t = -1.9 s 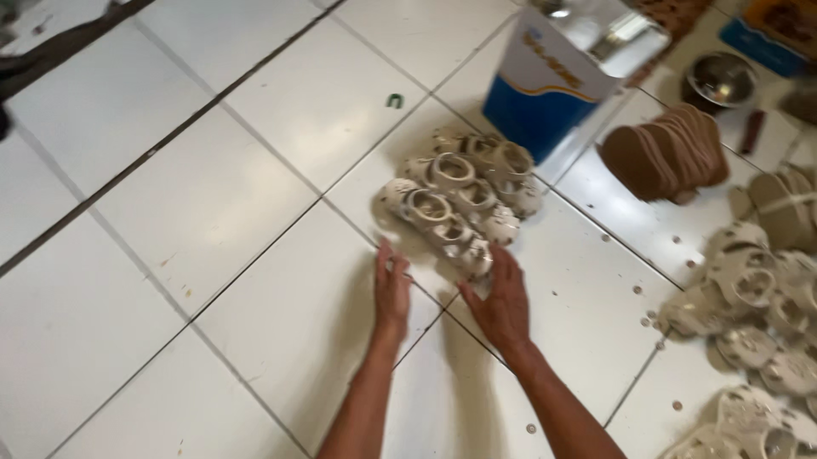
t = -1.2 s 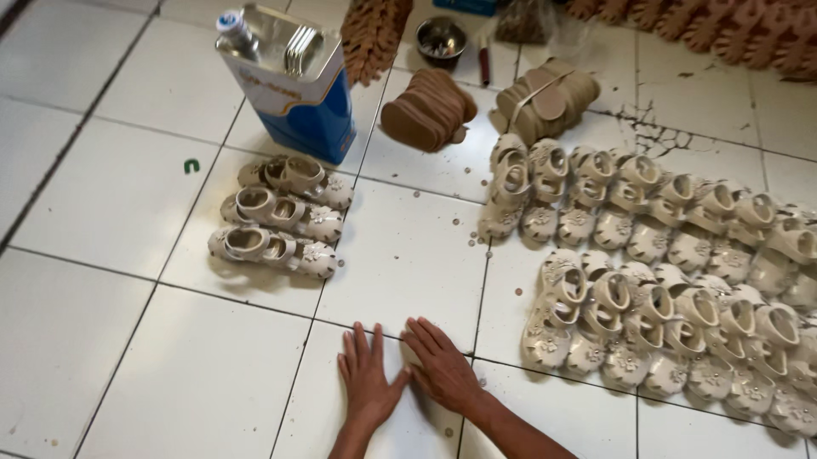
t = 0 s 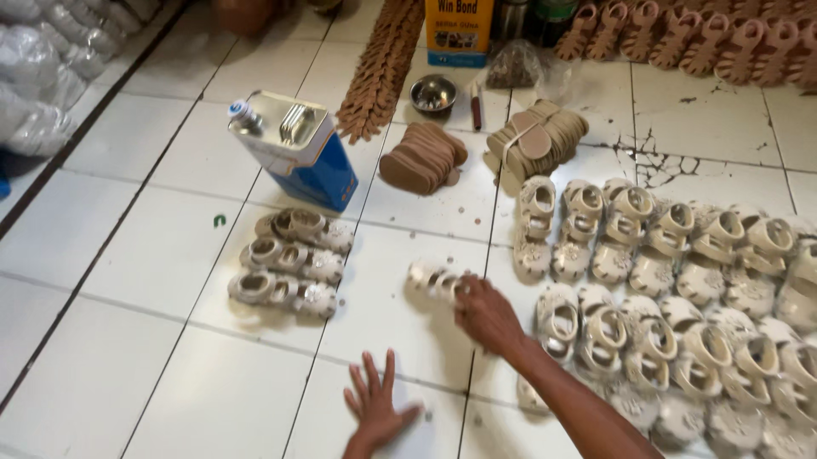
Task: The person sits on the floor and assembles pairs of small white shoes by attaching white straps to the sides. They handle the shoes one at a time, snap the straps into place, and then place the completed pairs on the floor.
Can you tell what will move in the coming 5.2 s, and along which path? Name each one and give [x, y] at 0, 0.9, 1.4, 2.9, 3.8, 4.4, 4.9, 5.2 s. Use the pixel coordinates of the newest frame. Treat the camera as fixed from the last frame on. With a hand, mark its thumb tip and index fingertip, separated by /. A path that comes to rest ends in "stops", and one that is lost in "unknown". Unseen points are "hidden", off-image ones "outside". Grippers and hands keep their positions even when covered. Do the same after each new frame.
small white flower sandal: [431, 279] outside outside outside outside outside outside outside
small white flower sandal: [462, 292] outside outside stops
left hand: [429, 407]/[391, 345] outside outside outside outside outside outside outside
right hand: [455, 306]/[454, 293] outside outside outside outside outside outside outside

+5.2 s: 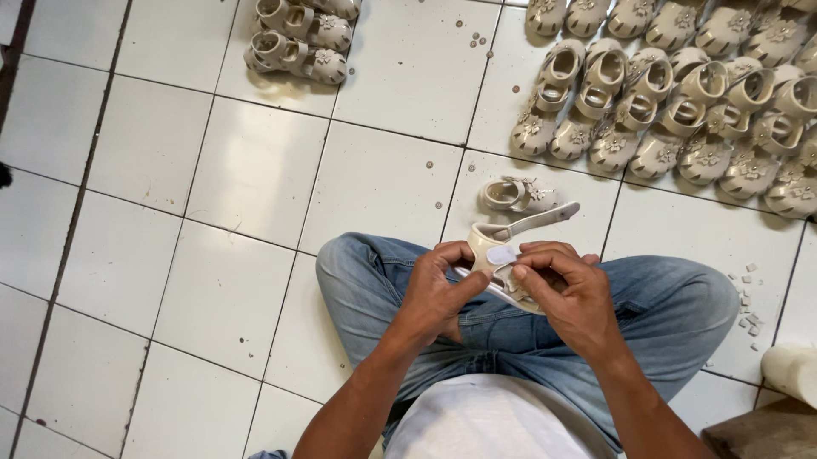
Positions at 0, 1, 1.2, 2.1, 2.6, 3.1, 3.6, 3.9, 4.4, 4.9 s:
small white flower sandal: [507, 265] [511, 277] [514, 285] [515, 257] [513, 278] [515, 274] [516, 278] [501, 259] [480, 248] [475, 267]
left hand: [488, 273]/[487, 268] [483, 243]/[493, 258] [491, 241]/[501, 254] [495, 246]/[495, 255] [483, 245]/[500, 258] [489, 240]/[504, 253] [492, 241]/[496, 255] [476, 226]/[487, 249] [439, 231]/[453, 208] [438, 221]/[466, 222]
right hand: [518, 274]/[515, 267] [527, 275]/[526, 259] [514, 285]/[505, 250] [512, 259]/[530, 241] [522, 267]/[510, 261] [522, 256]/[511, 249] [519, 265]/[512, 260] [508, 278]/[510, 251] [521, 264]/[504, 248] [549, 249]/[548, 221]

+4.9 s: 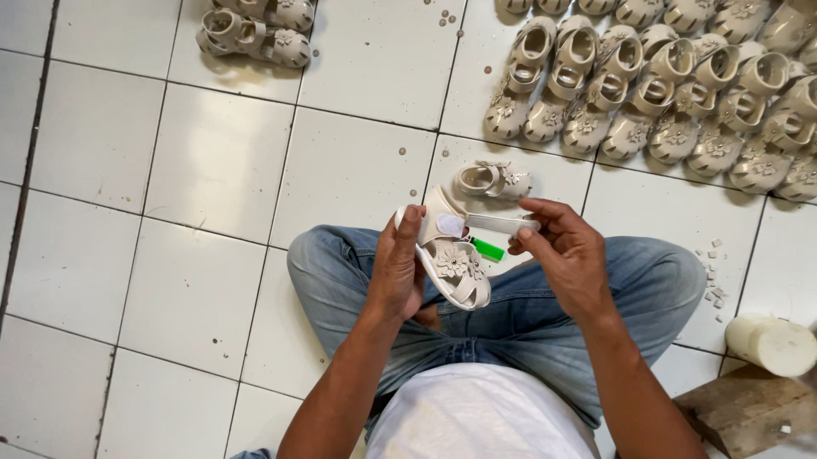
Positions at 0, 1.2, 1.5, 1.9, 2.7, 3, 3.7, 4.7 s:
small white flower sandal: [449, 255] [454, 265] [451, 264] [457, 268] [459, 266] [467, 270] [447, 251] [369, 170]
small white flower sandal: [492, 182] [492, 182] [492, 182] [492, 182] [492, 182] [492, 182] [492, 182] [460, 220]
left hand: [409, 210]/[439, 209] [412, 214]/[450, 219] [421, 212]/[441, 221] [440, 218]/[455, 221] [456, 231]/[455, 225] [439, 222]/[464, 223] [402, 208]/[446, 205] [405, 204]/[469, 232]
right hand: [523, 234]/[521, 205] [544, 224]/[522, 221] [515, 286]/[505, 257] [504, 266]/[499, 253] [487, 268]/[486, 244] [486, 251]/[480, 242] [515, 245]/[490, 231] [482, 261]/[473, 243]

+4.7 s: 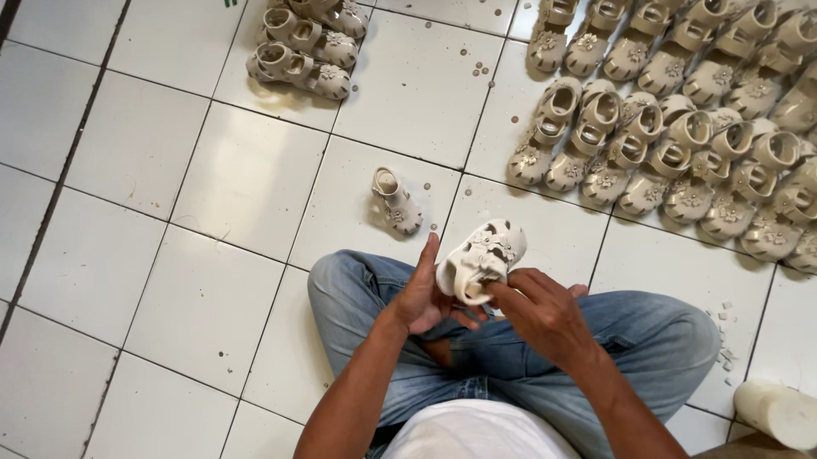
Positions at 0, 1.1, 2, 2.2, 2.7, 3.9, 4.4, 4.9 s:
small white flower sandal: [483, 261] [499, 247] [498, 259] [500, 261] [507, 261] [511, 277] [508, 279] [485, 269]
left hand: [430, 240]/[488, 273] [495, 284]/[487, 237] [500, 295]/[478, 245] [504, 298]/[473, 249] [511, 305]/[478, 251] [492, 281]/[496, 263] [487, 280]/[492, 262] [461, 269]/[470, 253]
right hand: [500, 303]/[493, 285] [610, 234]/[600, 235] [528, 297]/[519, 304] [532, 293]/[520, 301] [524, 300]/[518, 296] [525, 305]/[521, 284] [538, 302]/[534, 295] [532, 307]/[543, 274]

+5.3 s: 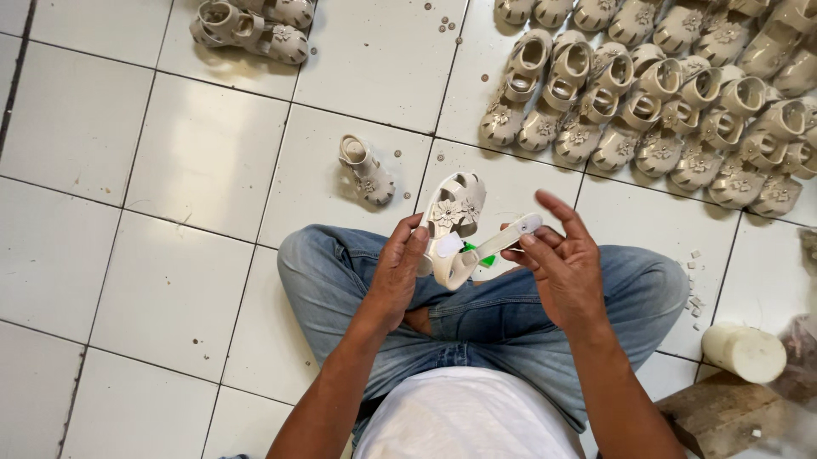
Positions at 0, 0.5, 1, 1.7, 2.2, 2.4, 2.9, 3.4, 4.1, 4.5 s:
small white flower sandal: [452, 229] [447, 232] [449, 234] [449, 240] [470, 260] [455, 273] [449, 280] [442, 300] [448, 321] [439, 318]
left hand: [422, 230]/[437, 218] [419, 232]/[434, 222] [421, 234]/[436, 224] [419, 231]/[433, 216] [437, 268]/[459, 227] [407, 228]/[474, 243] [406, 225]/[469, 237] [398, 235]/[476, 254] [416, 250]/[490, 283] [434, 245]/[487, 296]
right hand: [527, 239]/[535, 203] [530, 247]/[522, 230] [527, 251]/[519, 241] [522, 274]/[515, 248] [537, 266]/[528, 246] [522, 266]/[516, 245] [501, 301]/[497, 285] [510, 314]/[504, 305] [494, 313]/[490, 311] [498, 319]/[493, 279]

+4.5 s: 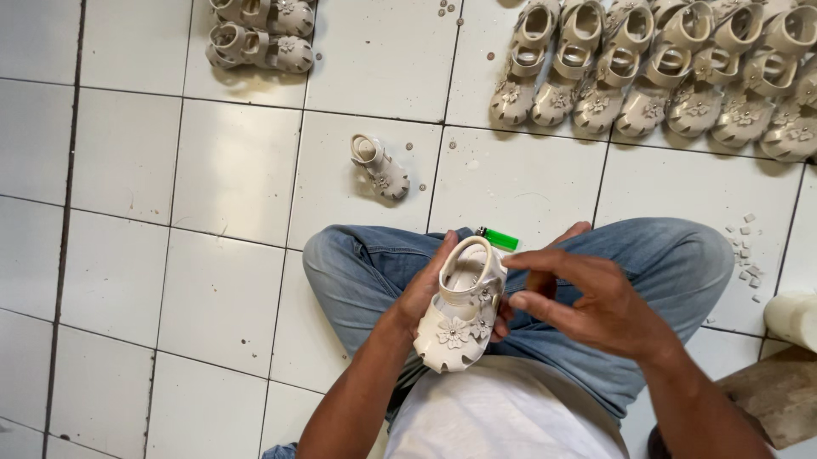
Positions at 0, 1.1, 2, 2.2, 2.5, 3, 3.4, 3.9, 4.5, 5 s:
small white flower sandal: [379, 167] [377, 156] [457, 190] [454, 188] [430, 181] [415, 152] [232, 88] [213, 83] [223, 78] [223, 78]
small white flower sandal: [460, 306] [506, 182] [487, 195] [485, 193] [470, 183] [473, 168] [293, 94] [275, 89] stops
left hand: [448, 233]/[507, 281] [414, 170]/[365, 159] [428, 203]/[449, 167] [423, 196]/[448, 152] [407, 195]/[393, 156] [367, 205]/[356, 202] [385, 206]/[378, 206] [408, 217]/[399, 215] [374, 216]/[362, 215] [361, 213]/[347, 214]
right hand: [513, 303]/[505, 262] [493, 210]/[521, 152] [513, 215]/[501, 168] [498, 215]/[498, 160] [492, 206]/[482, 171] [474, 182]/[468, 152] [297, 105]/[276, 86] [307, 115]/[295, 72] [370, 173]/[363, 135] [509, 62]/[547, 13]

